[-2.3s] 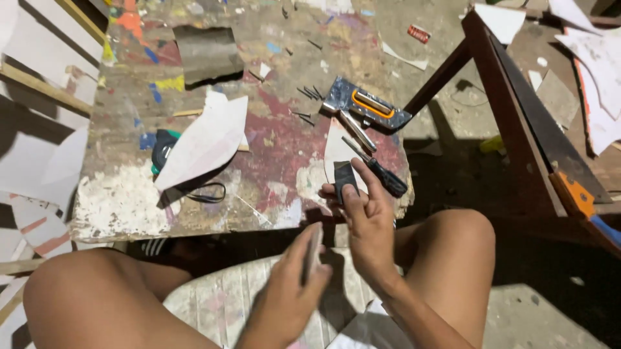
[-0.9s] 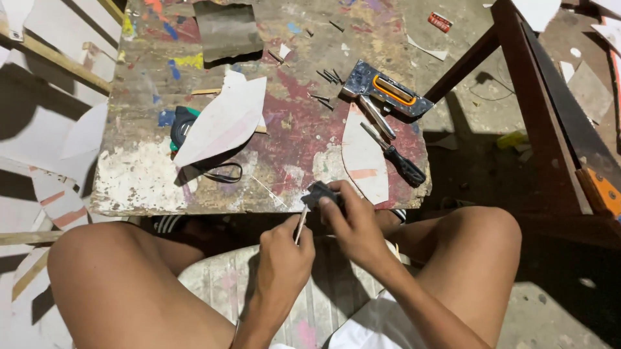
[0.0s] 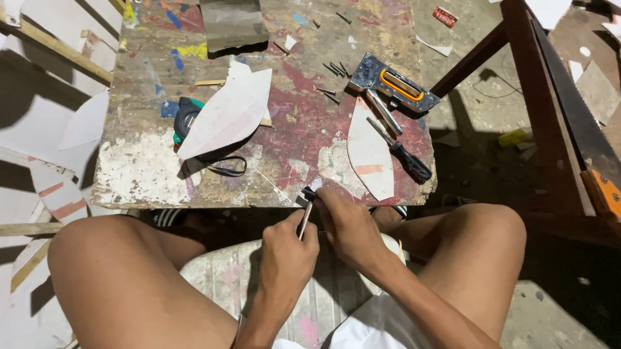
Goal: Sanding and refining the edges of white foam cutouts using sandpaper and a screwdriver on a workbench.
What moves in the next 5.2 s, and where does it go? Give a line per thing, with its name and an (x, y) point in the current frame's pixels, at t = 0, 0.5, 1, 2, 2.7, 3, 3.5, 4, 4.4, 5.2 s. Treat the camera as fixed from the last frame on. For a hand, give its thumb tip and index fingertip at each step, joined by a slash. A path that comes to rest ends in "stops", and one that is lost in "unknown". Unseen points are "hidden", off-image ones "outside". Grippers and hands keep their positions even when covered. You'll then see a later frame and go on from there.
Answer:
small folded black sandpaper: (310, 195) (322, 183) (313, 177) stops
black-handled screwdriver: (403, 154) (403, 154) (399, 149) (370, 203) (333, 241) (339, 239) (332, 223) (337, 230) (342, 229) (337, 225)
left hand: (306, 225)/(311, 229) (305, 224)/(310, 229) (311, 225)/(318, 222) (300, 225)/(300, 226) (302, 234)/(296, 226) (304, 236)/(298, 222) (308, 238)/(290, 216) (309, 240)/(293, 217) stops
right hand: (318, 208)/(320, 203) (326, 200)/(327, 168) (393, 158)/(402, 140) (365, 212)/(362, 207) (345, 256)/(327, 231) (348, 244)/(327, 226) (340, 225)/(319, 218) (342, 234)/(322, 224) (348, 231)/(323, 222) (347, 225)/(322, 218)

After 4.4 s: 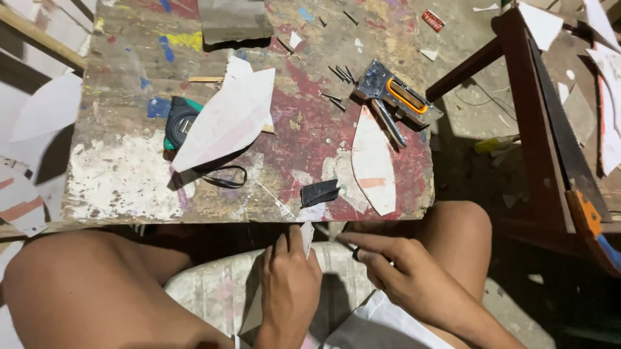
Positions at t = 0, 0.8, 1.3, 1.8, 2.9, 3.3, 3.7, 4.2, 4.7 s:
small folded black sandpaper: (319, 192) (319, 192) (319, 192) (319, 192) (319, 192) (319, 192) (319, 192) (325, 181) (338, 193)
black-handled screwdriver: (355, 252) (349, 247) (348, 247) (347, 243) (346, 239) (340, 236) (341, 135) (350, 126) (350, 126)
plain white leaf-shaped foam cutout: (307, 239) (307, 240) (307, 240) (308, 240) (308, 241) (306, 239) (323, 250) (323, 252) (299, 235)
left hand: (311, 253)/(293, 225) (311, 254)/(296, 227) (309, 254)/(295, 227) (308, 255)/(292, 225) (306, 254)/(292, 227) (307, 257)/(292, 227) (337, 245)/(339, 224) (338, 249)/(345, 220) (308, 229)/(304, 231)
right hand: (360, 254)/(332, 241) (360, 248)/(330, 236) (359, 253)/(329, 235) (357, 244)/(322, 233) (356, 239)/(317, 231) (352, 237)/(322, 229) (363, 151)/(344, 128) (332, 183)/(335, 169) (338, 203)/(346, 181)

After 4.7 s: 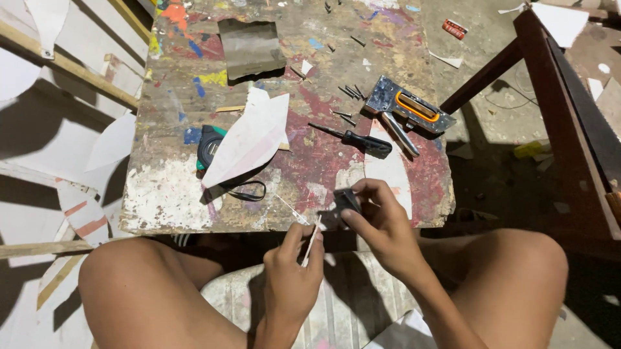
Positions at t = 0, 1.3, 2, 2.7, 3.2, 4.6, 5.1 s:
small folded black sandpaper: (346, 202) (342, 233) (341, 227) (340, 227) (344, 229) (344, 226) (351, 234)
plain white leaf-shaped foam cutout: (311, 242) (325, 252) (332, 249) stops
left hand: (319, 236)/(316, 238) (329, 252)/(323, 247) (337, 253)/(325, 245) stops
right hand: (346, 212)/(354, 191) (353, 252)/(342, 229) (351, 246)/(343, 225) (352, 245)/(338, 222) (349, 248)/(340, 224) (347, 231)/(334, 224) (355, 238)/(359, 255)

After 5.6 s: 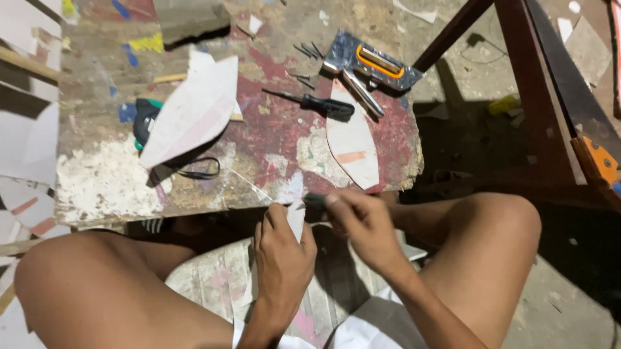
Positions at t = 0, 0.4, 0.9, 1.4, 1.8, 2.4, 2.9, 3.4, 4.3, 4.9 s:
small folded black sandpaper: (316, 201) (328, 180) (297, 190) (284, 190) (286, 188) (273, 211) (270, 220) (316, 164) (382, 157) (435, 146)
plain white leaf-shaped foam cutout: (296, 222) (290, 216) (282, 218) (281, 218) (275, 215) (276, 226) (277, 227) (274, 217) (250, 40) (250, 40)
left hand: (303, 224)/(288, 217) (296, 219)/(283, 219) (287, 216)/(283, 219) (287, 214)/(282, 218) (289, 208)/(277, 223) (278, 225)/(276, 215) (274, 229)/(269, 198) (284, 208)/(273, 166) (229, 185)/(236, 158) (366, 186)/(345, 135)
right hand: (329, 198)/(330, 218) (333, 185)/(330, 175) (303, 197)/(289, 185) (296, 192)/(285, 175) (292, 193)/(283, 174) (285, 220)/(275, 199) (287, 225)/(273, 207) (325, 166)/(318, 154) (395, 157)/(385, 147) (448, 149)/(442, 134)

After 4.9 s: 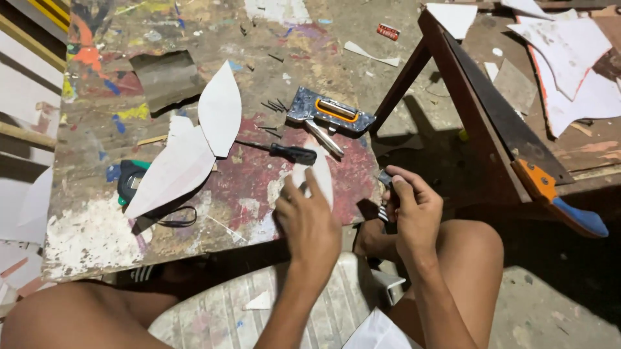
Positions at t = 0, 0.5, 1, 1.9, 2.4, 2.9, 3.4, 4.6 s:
small folded black sandpaper: (385, 178) (333, 189) (325, 183) (290, 222) (317, 184) (304, 188) (283, 212) (336, 176)
leaf-shaped foam cutout with orange stripe: (314, 173) (297, 226) (277, 225) (265, 226) (284, 235) (282, 237) (275, 234) (272, 230)
left hand: (332, 219)/(307, 175) (264, 254)/(267, 231) (249, 262)/(261, 243) (253, 246)/(259, 230) (256, 255)/(262, 251) (258, 259)/(268, 256) (264, 260)/(270, 262) (264, 257)/(285, 256)
right hand: (396, 180)/(390, 167) (340, 194)/(332, 173) (326, 188)/(320, 174) (289, 230)/(286, 210) (319, 187)/(317, 179) (310, 190)/(304, 177) (283, 220)/(277, 202) (341, 179)/(335, 166)

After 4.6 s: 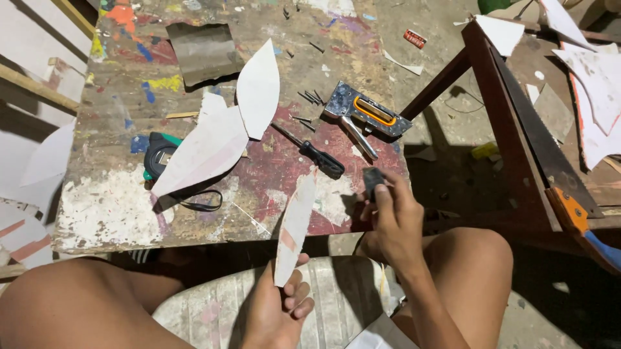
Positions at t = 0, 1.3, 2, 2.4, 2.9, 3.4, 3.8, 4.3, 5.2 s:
small folded black sandpaper: (374, 181) (356, 192) (344, 211) (347, 200) (352, 201) (340, 211) (326, 204) (330, 199) (317, 224)
leaf-shaped foam cutout with orange stripe: (295, 228) (319, 235) (309, 241) (314, 247) (330, 249) (321, 239) (306, 251) (308, 250) (311, 261)
left hand: (285, 256)/(306, 257) (302, 259)/(308, 248) (301, 256)/(299, 246) (311, 267)/(304, 249) (336, 280)/(328, 262) (336, 274)/(325, 254) (316, 265)/(312, 254) (316, 270)/(309, 257) (314, 271)/(313, 246)
right hand: (380, 186)/(373, 171) (358, 203)/(359, 191) (347, 224)/(346, 211) (348, 210)/(355, 180) (356, 213)/(353, 185) (342, 228)/(341, 203) (335, 239)/(323, 216) (339, 212)/(331, 196) (324, 241)/(319, 231)

